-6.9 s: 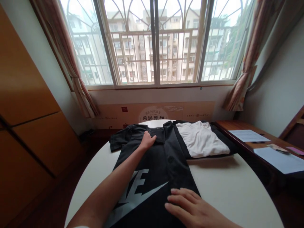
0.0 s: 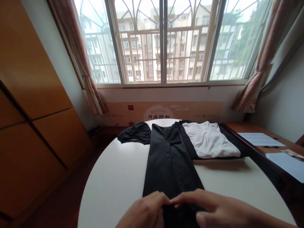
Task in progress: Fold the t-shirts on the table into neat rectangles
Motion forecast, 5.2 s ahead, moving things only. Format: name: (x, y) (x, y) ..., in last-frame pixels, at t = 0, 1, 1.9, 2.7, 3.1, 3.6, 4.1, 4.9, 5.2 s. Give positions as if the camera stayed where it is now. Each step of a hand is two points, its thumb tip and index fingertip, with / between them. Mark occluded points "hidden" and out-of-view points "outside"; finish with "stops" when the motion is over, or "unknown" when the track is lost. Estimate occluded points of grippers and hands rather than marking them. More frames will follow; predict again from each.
black Nike t-shirt: (170, 170) (176, 176) (177, 185) (170, 159) (168, 161) (174, 170) (176, 191) (178, 178) (220, 167)
left hand: (162, 215)/(170, 213) (155, 195)/(146, 188) (157, 226)/(159, 208) (148, 139)/(147, 135) (151, 138)/(150, 133) (161, 151)/(158, 144) (152, 155)/(146, 154) (150, 146)/(149, 140) (175, 142)/(172, 138)
right hand: outside/(172, 203) (199, 194)/(199, 186) (219, 216)/(201, 189) (179, 134)/(176, 129) (163, 146)/(163, 135) outside/(154, 188) (175, 172)/(170, 160) (182, 141)/(183, 138) (216, 131)/(216, 127)

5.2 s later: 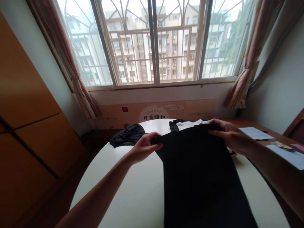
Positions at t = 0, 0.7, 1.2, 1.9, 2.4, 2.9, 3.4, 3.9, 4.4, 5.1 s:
black Nike t-shirt: (202, 174) (206, 138) (201, 137) stops
black t-shirt with small white lettering: (127, 136) (127, 136) (127, 136) (132, 141) (147, 149) (147, 148) (147, 162) (142, 174) (135, 183) (144, 199)
left hand: (165, 145)/(163, 141) (185, 133)/(182, 134) (187, 139)/(187, 139) (151, 145)/(151, 147) (151, 171)/(152, 153) (132, 162)/(141, 153) (130, 149)/(129, 151) (133, 150)/(134, 146) (133, 150)/(134, 149) (156, 160)/(159, 159)

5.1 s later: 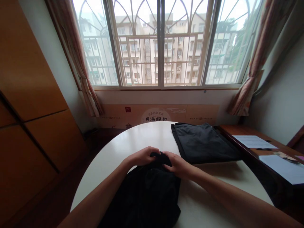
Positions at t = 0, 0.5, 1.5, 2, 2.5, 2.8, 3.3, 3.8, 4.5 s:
black t-shirt with small white lettering: (147, 193) (153, 190) (163, 184) (155, 165) (154, 172) (156, 169) (158, 167) (156, 160) (156, 168)
left hand: (157, 159)/(161, 159) (162, 174)/(159, 173) (141, 147)/(139, 149) (134, 131)/(132, 131) (139, 142)/(136, 140) (135, 142)/(132, 138) (134, 147)/(132, 149) (142, 143)/(138, 141) (157, 151)/(146, 155)

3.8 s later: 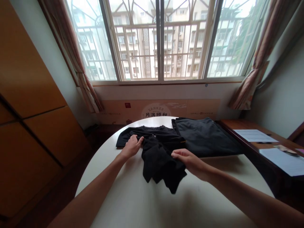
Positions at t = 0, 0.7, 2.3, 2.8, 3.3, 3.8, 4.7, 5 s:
black t-shirt with small white lettering: (157, 155) (156, 164) (154, 178) (150, 174) (149, 175) (150, 177) (154, 178) (154, 179)
left hand: (142, 138)/(138, 137) (157, 146)/(146, 150) (119, 200)/(122, 196) (126, 140)/(128, 136) (143, 142)/(144, 139) (147, 145)/(148, 139) (160, 160)/(157, 145) (162, 167)/(158, 146)
right hand: (168, 156)/(177, 164) (169, 184)/(177, 190) unknown

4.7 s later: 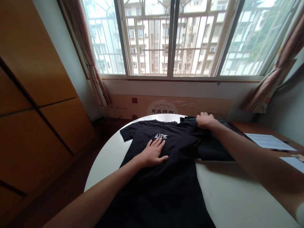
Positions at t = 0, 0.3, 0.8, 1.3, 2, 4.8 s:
black t-shirt with small white lettering: (161, 174) (161, 175) (160, 169) (160, 167) (158, 165) hidden
left hand: (168, 157)/(166, 141) (171, 165)/(167, 143) (183, 182)/(179, 156) unknown
right hand: (196, 124)/(195, 120) (168, 131)/(173, 126) (165, 128)/(171, 122) (164, 130)/(169, 123) (163, 130)/(170, 123) unknown

